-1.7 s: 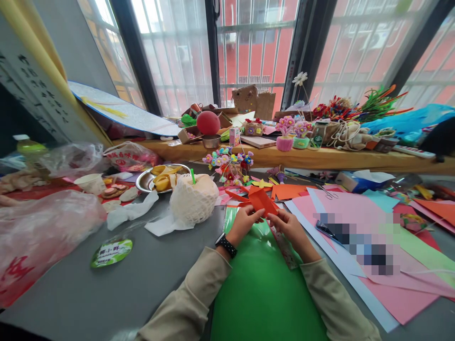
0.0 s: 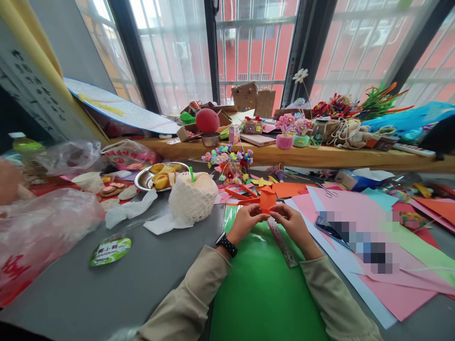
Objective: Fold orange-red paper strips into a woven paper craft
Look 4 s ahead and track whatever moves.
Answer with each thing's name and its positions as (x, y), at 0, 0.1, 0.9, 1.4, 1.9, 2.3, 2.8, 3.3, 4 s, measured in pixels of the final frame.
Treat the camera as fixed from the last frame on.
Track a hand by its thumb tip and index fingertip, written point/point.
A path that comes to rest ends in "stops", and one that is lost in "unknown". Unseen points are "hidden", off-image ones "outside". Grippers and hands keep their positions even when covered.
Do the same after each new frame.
left hand: (270, 215)/(269, 212) (270, 217)/(269, 211) (272, 220)/(268, 208) (269, 216)/(263, 205) stops
right hand: (271, 213)/(271, 211) (271, 214)/(272, 209) (272, 213)/(270, 216) (270, 213)/(269, 217) (268, 215)/(268, 219) (268, 217)/(266, 220) (266, 217)/(264, 220) (267, 215)/(267, 218) (272, 211)/(270, 219)

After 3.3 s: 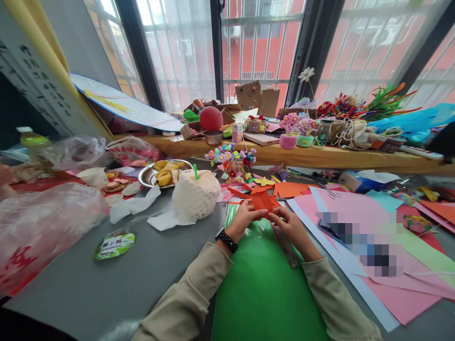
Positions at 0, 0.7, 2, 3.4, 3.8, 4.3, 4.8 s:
orange-red folding paper: (262, 202) (264, 204) (268, 208) (269, 212) (269, 212) (270, 215) (271, 217)
left hand: (268, 211)/(260, 202) (270, 213)/(264, 202) (257, 199)/(257, 196) (263, 204)/(265, 205) (265, 207)/(265, 206) (267, 210)/(267, 208) (269, 214)/(270, 212)
right hand: (270, 215)/(269, 218) (274, 211)/(273, 218) (278, 213)/(279, 216) (283, 213)/(275, 208) (281, 212)/(274, 208) (278, 211)/(275, 211) (278, 211)/(275, 213)

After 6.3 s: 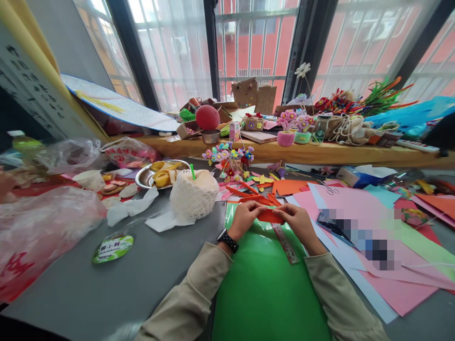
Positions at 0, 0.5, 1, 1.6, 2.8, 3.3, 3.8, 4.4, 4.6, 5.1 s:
orange-red folding paper: (269, 215) (270, 214) (271, 215) (265, 202) (267, 209) stops

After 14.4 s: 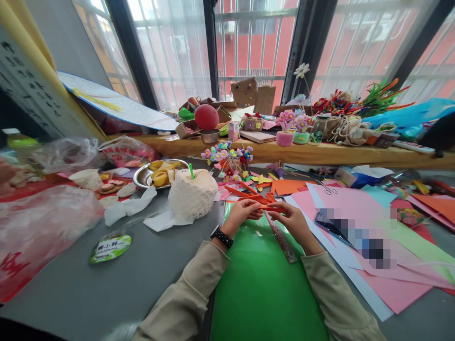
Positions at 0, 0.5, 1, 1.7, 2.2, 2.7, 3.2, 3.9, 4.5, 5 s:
orange-red folding paper: (265, 207) (264, 203) (265, 204) (266, 204) (266, 206) (266, 210) (242, 194) (244, 198) (247, 192) (244, 192)
left hand: (262, 204)/(261, 206) (265, 208)/(264, 200) (263, 205)/(263, 203) (263, 203)/(262, 203) (266, 208)/(265, 208) (267, 212)/(268, 212) (249, 194)/(248, 195) (252, 197)/(248, 198) (251, 196)/(254, 198) (247, 196)/(250, 200)
right hand: (271, 213)/(268, 207) (275, 209)/(272, 204) (276, 209)/(274, 207) (277, 206)/(276, 200) (276, 207)/(274, 205) (273, 209)/(272, 211) (305, 193)/(298, 195) (286, 203)/(284, 204) (284, 206)/(282, 209) (285, 203)/(283, 205)

